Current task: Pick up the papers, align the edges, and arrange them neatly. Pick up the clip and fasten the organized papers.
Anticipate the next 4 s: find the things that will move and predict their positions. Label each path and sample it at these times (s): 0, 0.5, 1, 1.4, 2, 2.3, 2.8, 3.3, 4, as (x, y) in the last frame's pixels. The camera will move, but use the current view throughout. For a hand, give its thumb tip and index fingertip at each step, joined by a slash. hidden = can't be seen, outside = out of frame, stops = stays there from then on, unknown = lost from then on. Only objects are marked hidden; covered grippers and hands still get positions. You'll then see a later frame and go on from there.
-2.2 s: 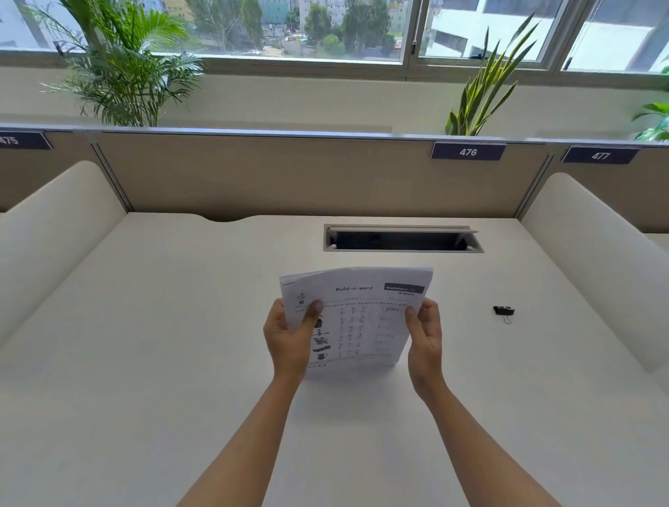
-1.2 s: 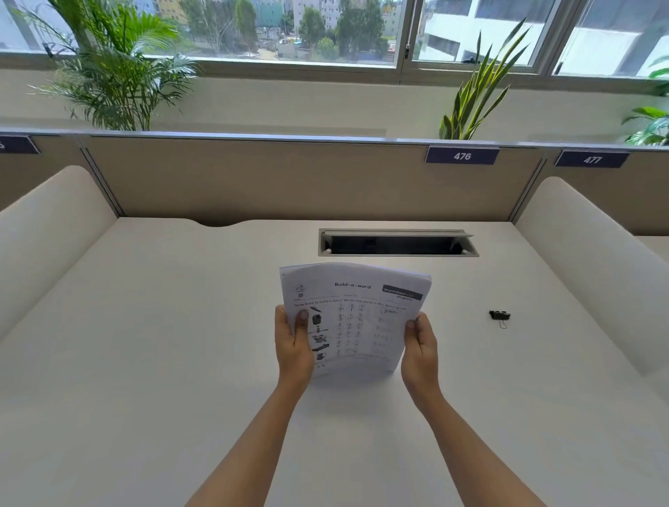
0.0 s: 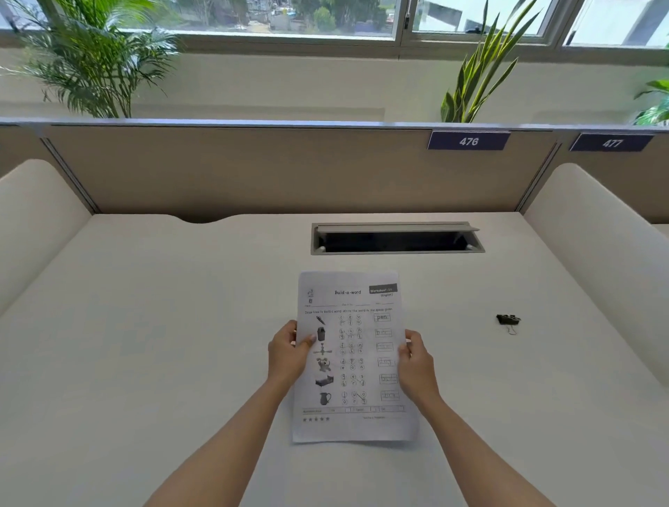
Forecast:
stack of printed worksheets: (351, 353) (353, 363) (351, 368) stops
black binder clip: (508, 320) (508, 320) (508, 320) (508, 320) (506, 320) (500, 328) (453, 336) (455, 339) (385, 313)
left hand: (313, 334)/(311, 331) (317, 341)/(310, 344) (317, 345)/(308, 327) (315, 346)/(304, 331) (315, 348)/(304, 333) stops
right hand: (404, 342)/(395, 336) (400, 357)/(393, 350) (400, 364)/(401, 347) (421, 349)/(430, 334) (517, 337)/(513, 317) (519, 334)/(509, 330) (468, 337)/(456, 332) (447, 321)/(466, 338) (388, 319)/(393, 313)

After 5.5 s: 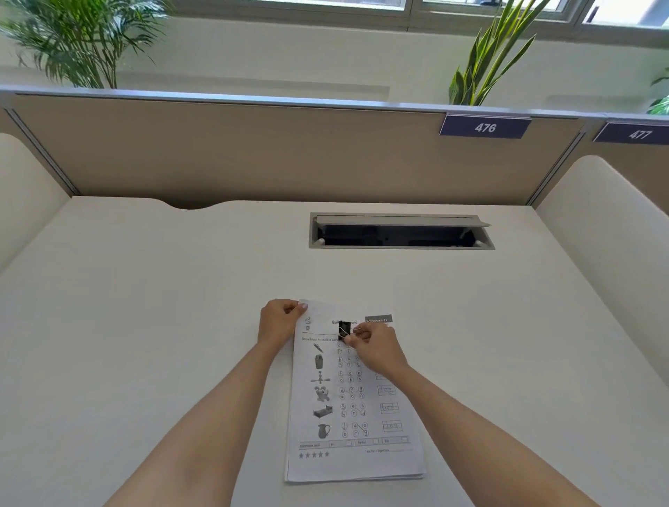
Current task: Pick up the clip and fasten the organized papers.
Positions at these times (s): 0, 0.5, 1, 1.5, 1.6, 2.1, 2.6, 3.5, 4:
stack of printed worksheets: (351, 387) (353, 383) (355, 382) (351, 379) (352, 379) (343, 362) (335, 338) (322, 324) (315, 337)
black binder clip: (345, 330) (342, 294) (332, 293) (332, 295) (333, 295) (322, 277) (288, 259) (284, 261) (281, 277)
left hand: (305, 306)/(305, 316) (314, 303)/(310, 305) (315, 301)/(314, 300) (320, 294)/(321, 292) (322, 292)/(322, 290) (308, 276)/(307, 276) (272, 257)/(277, 259) (297, 362)/(262, 330) (299, 379)/(268, 342)
right hand: (346, 336)/(355, 332) (364, 296)/(355, 286) (355, 288)/(348, 287) (354, 285)/(353, 288) (352, 285)/(353, 288) (344, 256)/(359, 236) (379, 315)/(365, 319) (366, 328)/(365, 317) (343, 372)/(367, 329)

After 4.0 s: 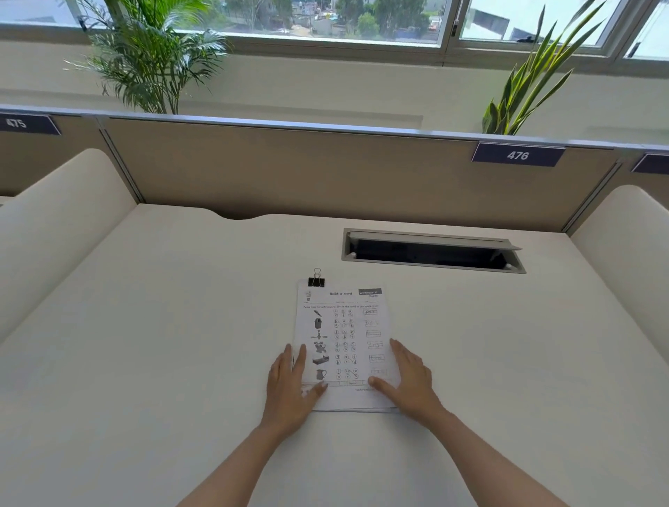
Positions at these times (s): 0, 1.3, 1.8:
stack of printed worksheets: (344, 341) (288, 284) (298, 253)
black binder clip: (317, 282) (270, 237) (284, 213)
left hand: (328, 378)/(301, 342) (251, 334)/(240, 324) (259, 297)/(253, 285)
right hand: (369, 376)/(394, 338) (305, 329)/(317, 306) (318, 291)/(325, 277)

